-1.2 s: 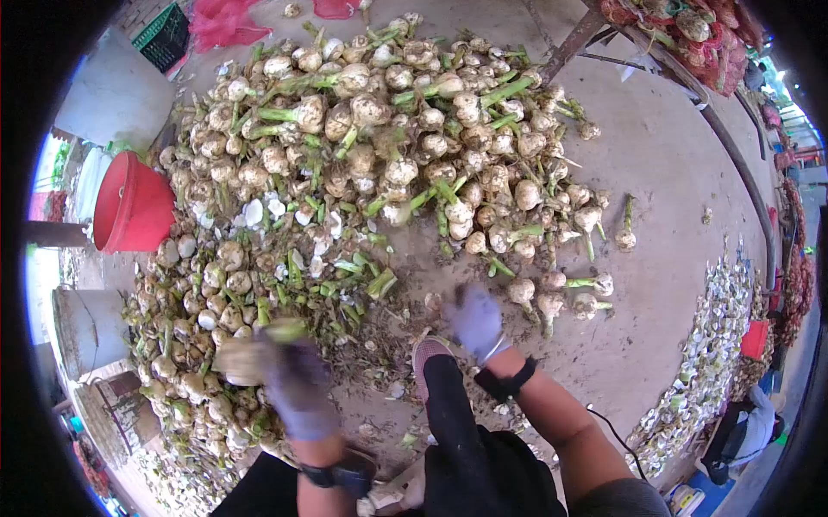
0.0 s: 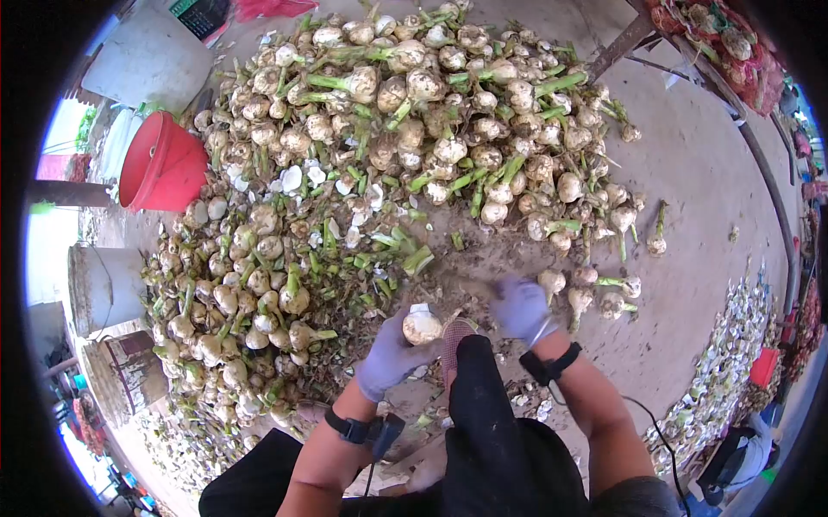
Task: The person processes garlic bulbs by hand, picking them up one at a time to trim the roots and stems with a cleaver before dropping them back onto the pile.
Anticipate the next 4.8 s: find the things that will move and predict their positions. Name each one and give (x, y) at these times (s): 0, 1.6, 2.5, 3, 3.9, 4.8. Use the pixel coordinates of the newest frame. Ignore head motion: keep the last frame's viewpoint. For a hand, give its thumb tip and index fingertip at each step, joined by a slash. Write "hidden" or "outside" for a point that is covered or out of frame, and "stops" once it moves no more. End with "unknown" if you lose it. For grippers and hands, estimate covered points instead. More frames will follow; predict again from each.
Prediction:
steel cleaver: (463, 287) (427, 333) (456, 324) (473, 318) (416, 274) (413, 356)
garlic bulb: hidden (422, 299) (270, 316) hidden hidden hidden
garlic bulb: (551, 282) (551, 282) (551, 282) (438, 310) (345, 302) (409, 328)
left hand: (441, 348)/(431, 315) (421, 314)/(428, 278) (266, 313)/(281, 292) (462, 329)/(448, 284) (366, 297)/(352, 271) (418, 336)/(409, 306)
right hand: (491, 302)/(500, 290) (468, 330)/(467, 297) (500, 303)/(516, 297) (481, 332)/(485, 300) (430, 316)/(435, 315) (446, 357)/(452, 331)

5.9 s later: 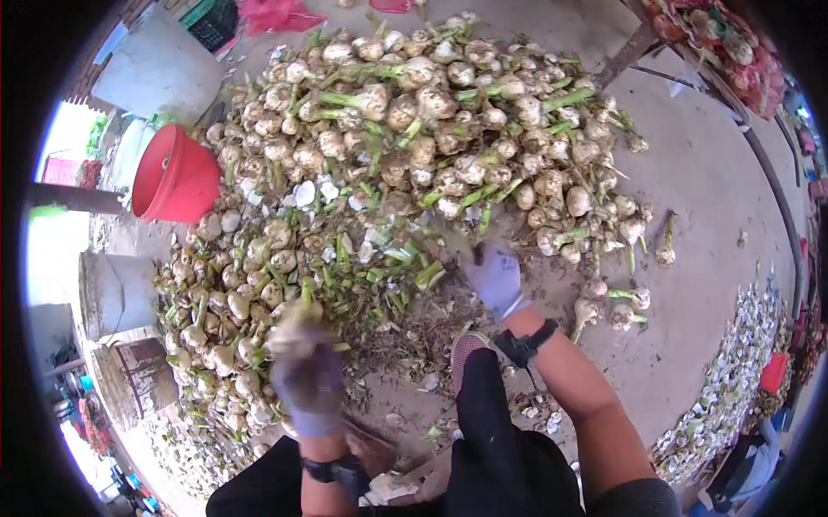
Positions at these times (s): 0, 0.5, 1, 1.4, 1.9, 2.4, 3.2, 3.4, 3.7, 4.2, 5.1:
steel cleaver: (455, 243) (442, 299) (410, 362) (462, 287) (407, 202) (420, 246) (416, 361) (460, 284) (422, 291) (395, 235) (431, 304)
garlic bulb: (468, 169) (427, 271) (407, 325) (374, 300) hidden hidden hidden hidden hidden hidden hidden
garlic bulb: hidden hidden (433, 218) (433, 218) (420, 217) (405, 294) (415, 321) (407, 337) (358, 303) hidden hidden
garlic bulb: hidden hidden hidden hidden hidden hidden (445, 179) (445, 179) (445, 179) (424, 215) (380, 341)
left hand: (281, 351)/(283, 312) (405, 302)/(418, 289) (394, 323)/(418, 312) (405, 312)/(383, 289) (296, 293)/(310, 283) (424, 311)/(402, 284) (420, 325)/(416, 303) (426, 347)/(417, 316) (380, 303)/(365, 287) (331, 297)/(355, 287) (424, 380)/(404, 328)
right hand: (464, 257)/(480, 256) (455, 329)/(460, 308) (458, 345)/(457, 313) (462, 314)/(470, 311) (419, 231)/(442, 221) (416, 286)/(430, 281) (468, 345)/(466, 316) (482, 311)/(483, 288) (434, 314)/(444, 319) (415, 271)/(417, 251) (473, 316)/(476, 301)

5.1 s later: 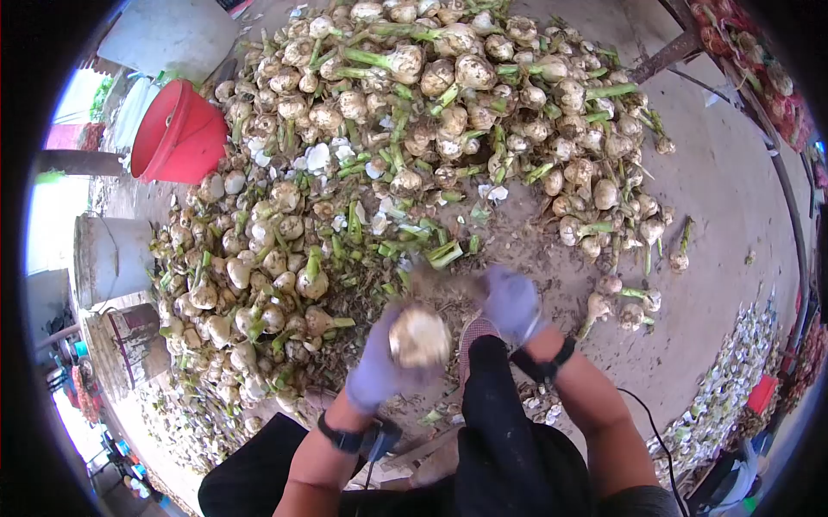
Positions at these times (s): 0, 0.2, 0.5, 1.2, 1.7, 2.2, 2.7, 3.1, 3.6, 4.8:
steel cleaver: (446, 284) (475, 275) (418, 294) (379, 228) (412, 328) (411, 263) (410, 197) (413, 329) (441, 277) (396, 132)
garlic bulb: (419, 337) (383, 302) (357, 333) hidden hidden hidden hidden hidden hidden hidden
garlic bulb: hidden hidden hidden (371, 276) (400, 299) (349, 282) hidden hidden hidden hidden
garlic bulb: hidden hidden hidden hidden hidden hidden (405, 237) (411, 294) (400, 296) hidden
left hand: (444, 371)/(425, 312) (406, 329)/(386, 282) (373, 328)/(375, 291) (394, 300)/(355, 251) (421, 328)/(401, 282) (362, 290)/(345, 256) (381, 286)/(363, 252) (430, 319)/(412, 269) (430, 319)/(412, 294) (215, 297)/(231, 271)
right hand: (490, 301)/(494, 285) (491, 292)/(499, 283) (441, 303)/(448, 293) (380, 275)/(403, 280) (454, 317)/(445, 289) (423, 296)/(430, 300) (412, 246)/(426, 223) (462, 325)/(462, 289) (469, 297)/(475, 276) (442, 145)/(447, 125)

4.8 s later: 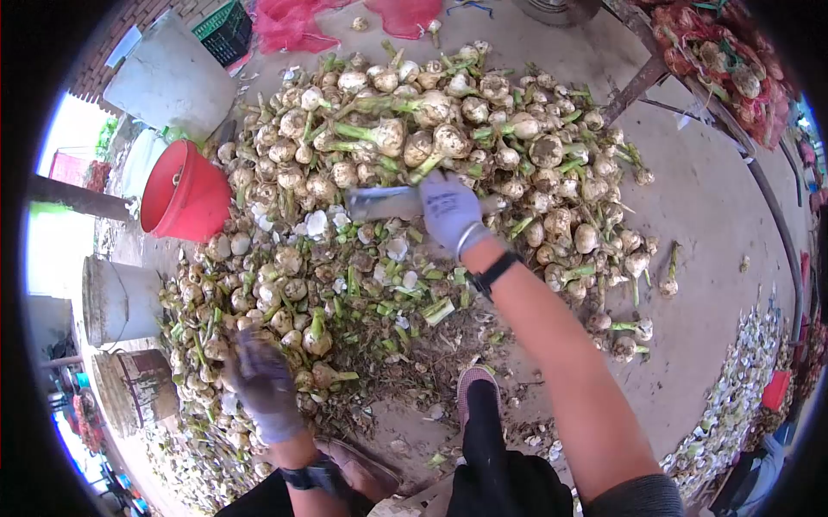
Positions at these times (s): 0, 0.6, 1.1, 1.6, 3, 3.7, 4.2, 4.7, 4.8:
steel cleaver: (384, 203) (433, 387) (482, 305) (441, 315) (416, 388) (429, 401) (456, 340) (464, 225) (465, 212)
garlic bulb: hidden (419, 350) (438, 387) (275, 357) hidden hidden hidden hidden hidden
garlic bulb: hidden (462, 249) (462, 249) (462, 249) (415, 355) (422, 376) (394, 344) (239, 381) (235, 385)
left hand: (231, 353)/(244, 331) (400, 348)/(419, 329) (463, 416)/(447, 367) (295, 336)/(293, 319) (436, 369)/(405, 327) (447, 397)/(424, 357) (408, 357)/(389, 328) (222, 382)/(243, 346) (254, 367)/(281, 335)
right hand: (427, 213)/(430, 193) (466, 382)/(469, 351) (501, 328)/(510, 312) (449, 337)/(458, 326) (463, 386)/(462, 358) (470, 396)/(463, 365) (464, 369)/(471, 373) (485, 255)/(503, 243) (481, 248)/(499, 235)

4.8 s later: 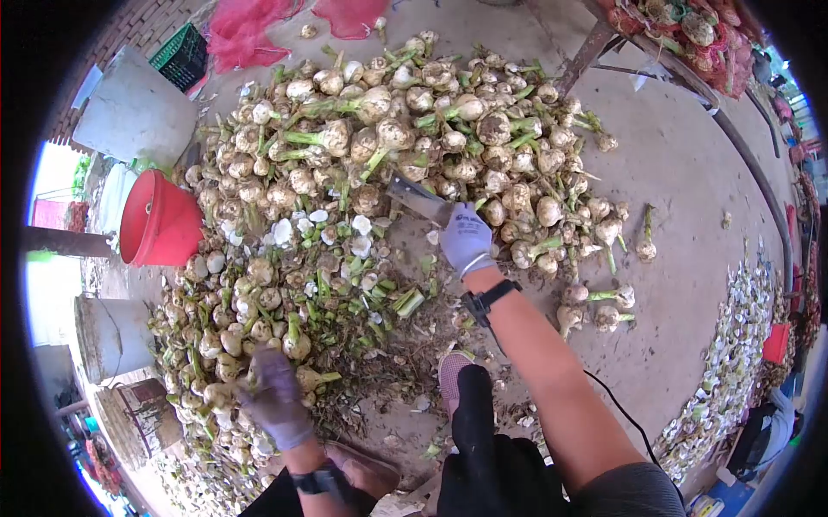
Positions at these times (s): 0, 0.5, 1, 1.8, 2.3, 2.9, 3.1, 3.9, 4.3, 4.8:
steel cleaver: (419, 200) (393, 370) (421, 332) (419, 286) (398, 345) (382, 394) (424, 320) (457, 199) (423, 354) (426, 365)
garlic bulb: hidden (385, 343) (363, 342) hidden hidden hidden hidden hidden hidden hidden
garlic bulb: hidden hidden hidden hidden (373, 338) (384, 356) (392, 376) hidden hidden hidden
left hand: (235, 377)/(257, 343) (392, 347)/(386, 322) (392, 350)/(374, 331) (395, 333)/(366, 302) (387, 363)/(373, 346) (383, 360)/(378, 333) (386, 379)/(393, 352) (258, 371)/(273, 349) (419, 363)/(416, 331) (426, 383)/(403, 338)
right hand: (440, 234)/(456, 218) (441, 366)/(438, 335) (434, 340)/(446, 335) (422, 313)/(437, 306) (425, 354)/(432, 333) (430, 383)/(420, 352) (457, 333)/(460, 316) (479, 221)/(496, 213) (438, 359)/(429, 324) (452, 360)/(455, 342)

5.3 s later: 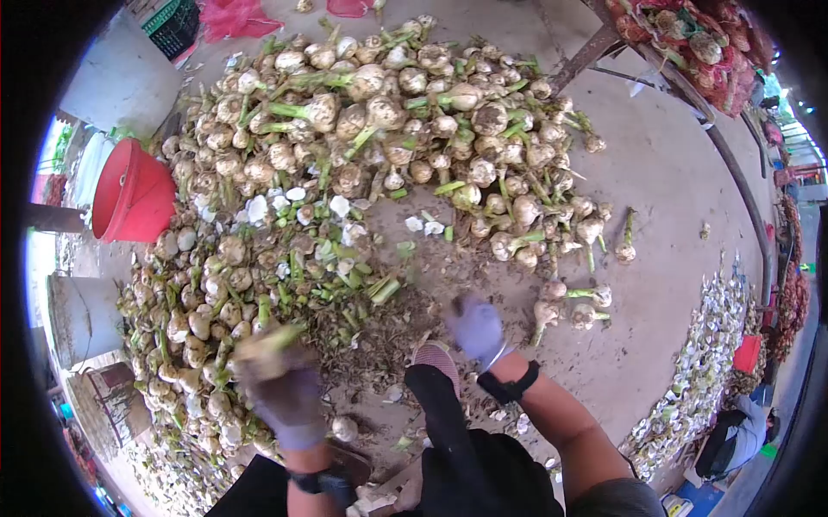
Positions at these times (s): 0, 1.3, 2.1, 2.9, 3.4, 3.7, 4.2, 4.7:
steel cleaver: hidden (423, 321) (401, 359) (408, 278) (352, 203) (415, 299) (394, 373) hidden
garlic bulb: hidden hidden (378, 329) (259, 344) hidden hidden hidden hidden
garlic bulb: hidden hidden hidden hidden (364, 221) (362, 309) (383, 341) (253, 359)
left hand: (241, 369)/(258, 339) (375, 370)/(360, 321) (396, 343)/(369, 304) (257, 354)/(259, 328) (313, 291)/(332, 279) (382, 330)/(361, 286) (360, 325)/(382, 323) (236, 370)/(243, 339)
right hand: (445, 320)/(456, 298) (437, 333)/(445, 332) (432, 359)/(431, 321) (412, 314)/(420, 307) (371, 237)/(381, 210) (427, 334)/(423, 291) (427, 360)/(428, 335) (398, 321)/(412, 319)

